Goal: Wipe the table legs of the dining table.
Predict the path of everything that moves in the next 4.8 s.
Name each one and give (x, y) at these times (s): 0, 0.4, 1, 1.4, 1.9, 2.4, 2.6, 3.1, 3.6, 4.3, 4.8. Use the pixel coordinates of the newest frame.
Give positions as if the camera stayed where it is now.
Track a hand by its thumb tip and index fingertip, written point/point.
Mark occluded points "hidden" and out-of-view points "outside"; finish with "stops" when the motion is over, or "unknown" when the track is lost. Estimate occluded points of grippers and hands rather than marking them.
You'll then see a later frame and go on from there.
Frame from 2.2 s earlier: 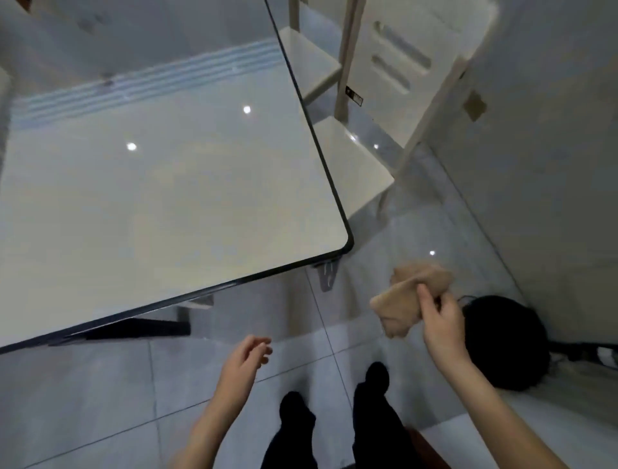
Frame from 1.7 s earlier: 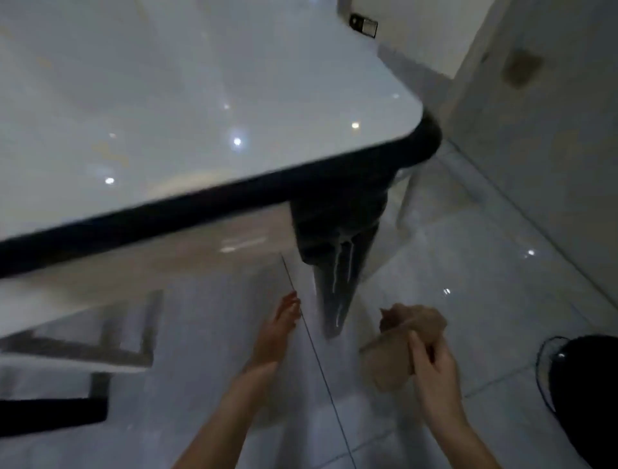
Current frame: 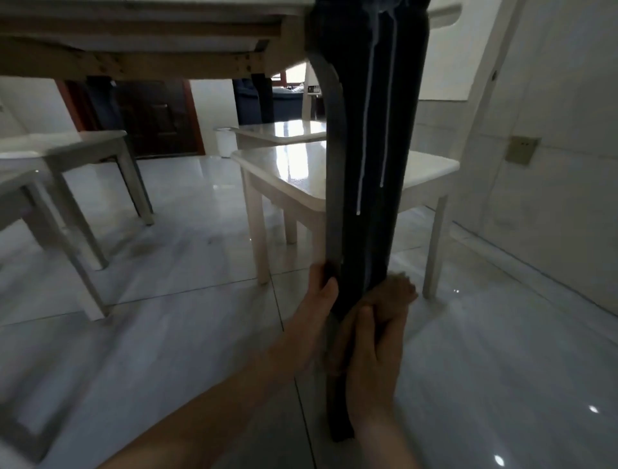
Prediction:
brown cleaning cloth: (375, 311) (378, 287) (384, 248) (394, 225) (409, 203) (395, 215) (389, 169) (411, 135) (417, 122) (425, 27) (437, 53)
left hand: (338, 273)/(347, 263) (348, 283)/(345, 253) (343, 280)/(342, 255) (345, 280)/(344, 255) (344, 280)/(343, 250) (345, 280)/(345, 254) (347, 282)/(345, 257) (342, 285)/(340, 247) unknown

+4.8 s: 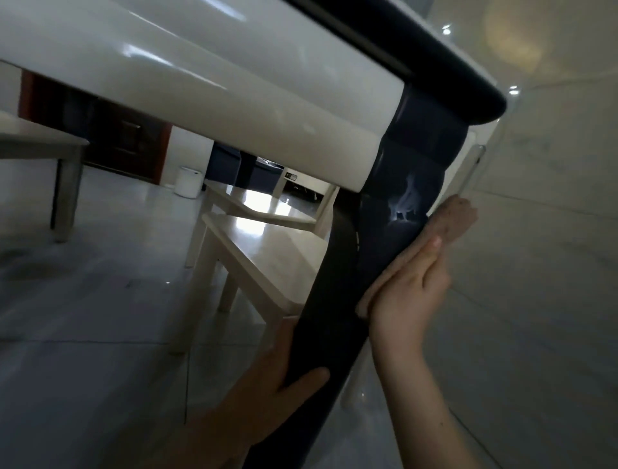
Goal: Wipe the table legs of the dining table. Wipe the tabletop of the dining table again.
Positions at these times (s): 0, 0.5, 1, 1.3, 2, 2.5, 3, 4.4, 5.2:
brown cleaning cloth: (425, 244) (420, 226) (401, 216) (413, 263) (423, 188) (418, 216) outside hidden hidden
right hand: (435, 247)/(416, 231) (425, 229)/(421, 218) (391, 215)/(445, 200) (433, 224)/(416, 217) (401, 194)/(439, 151) (421, 219)/(408, 208) (332, 428)/(338, 403) unknown

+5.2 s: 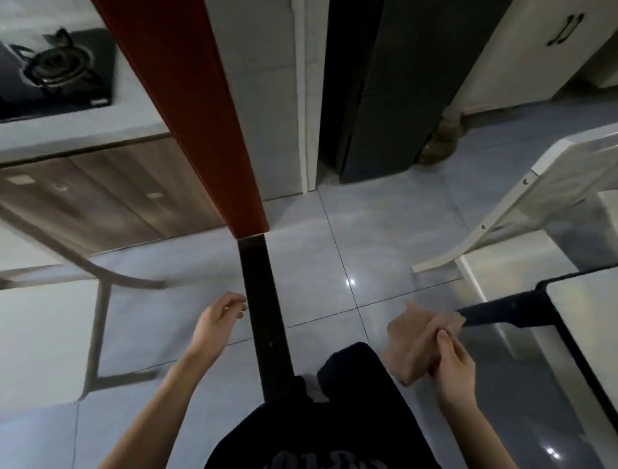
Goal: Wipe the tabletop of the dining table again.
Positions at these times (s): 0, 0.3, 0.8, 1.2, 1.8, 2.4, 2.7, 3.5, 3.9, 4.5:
brown cleaning cloth: (418, 342) (453, 254) (466, 122) (508, 91) (614, 86) outside outside outside outside outside
left hand: (236, 306)/(248, 305) (297, 217)/(307, 216) (340, 115)/(349, 113) (417, 57)/(422, 57) (537, 37)/(543, 38) (602, 19)/(611, 17) outside outside outside outside
right hand: (441, 332)/(432, 328) (471, 248)/(459, 246) (483, 114)/(475, 115) (530, 81)/(515, 93) outside outside outside outside outside outside

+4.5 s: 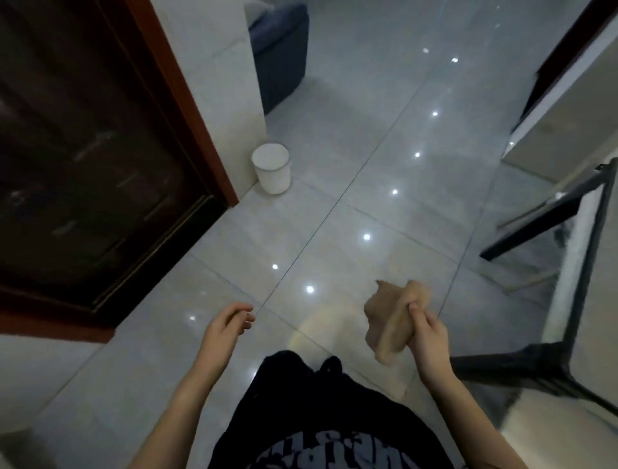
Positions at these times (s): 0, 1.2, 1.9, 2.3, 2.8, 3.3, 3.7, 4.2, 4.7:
brown cleaning cloth: (394, 317) (536, 164) outside outside outside outside outside outside outside
left hand: (247, 312)/(255, 311) (444, 102)/(452, 104) (603, 88)/(599, 100) outside outside outside outside outside outside
right hand: (411, 305)/(400, 306) (559, 161)/(549, 163) outside outside outside outside outside outside outside

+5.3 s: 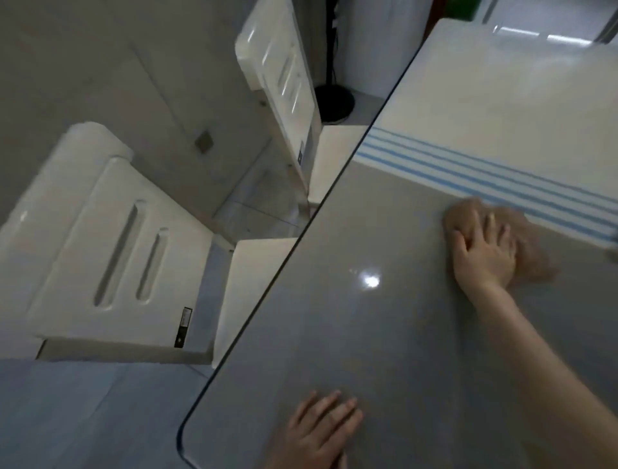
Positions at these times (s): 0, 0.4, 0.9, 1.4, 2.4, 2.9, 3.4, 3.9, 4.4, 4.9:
brown cleaning cloth: (497, 242) (334, 310) (328, 276) (443, 308) outside outside outside outside (597, 318) outside
left hand: (339, 432)/(355, 412) (331, 437)/(348, 411) (341, 456)/(358, 413) (343, 454)/(358, 411) (338, 455)/(353, 413) (342, 455)/(352, 413) (513, 402)/(524, 366) (515, 401)/(531, 364) (508, 409)/(531, 369) (511, 381)/(510, 370)
right hand: (452, 232)/(471, 216) (318, 351)/(307, 318) (304, 301)/(304, 272) (407, 314)/(416, 284) outside outside outside outside (558, 326)/(561, 296) outside

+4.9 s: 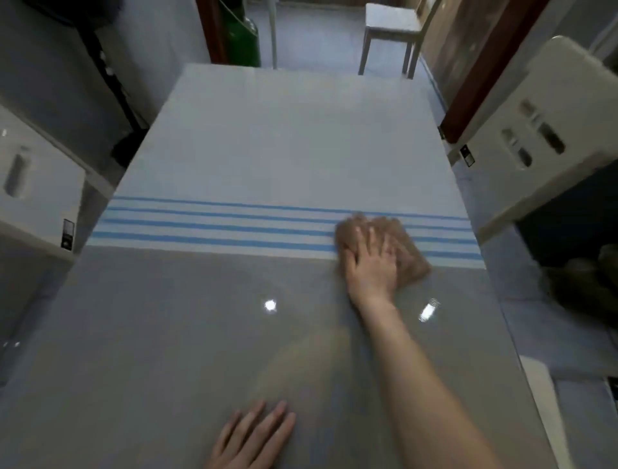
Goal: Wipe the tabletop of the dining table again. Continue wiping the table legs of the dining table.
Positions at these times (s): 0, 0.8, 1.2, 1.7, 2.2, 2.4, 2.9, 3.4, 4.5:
brown cleaning cloth: (380, 250) (211, 244) (395, 262) (326, 333) (229, 250) (258, 301) outside outside hidden
right hand: (347, 251)/(358, 232) (181, 265)/(184, 239) (374, 282)/(372, 256) (321, 381)/(301, 351) (201, 274)/(199, 250) (245, 335)/(234, 307) outside/(415, 458) outside unknown

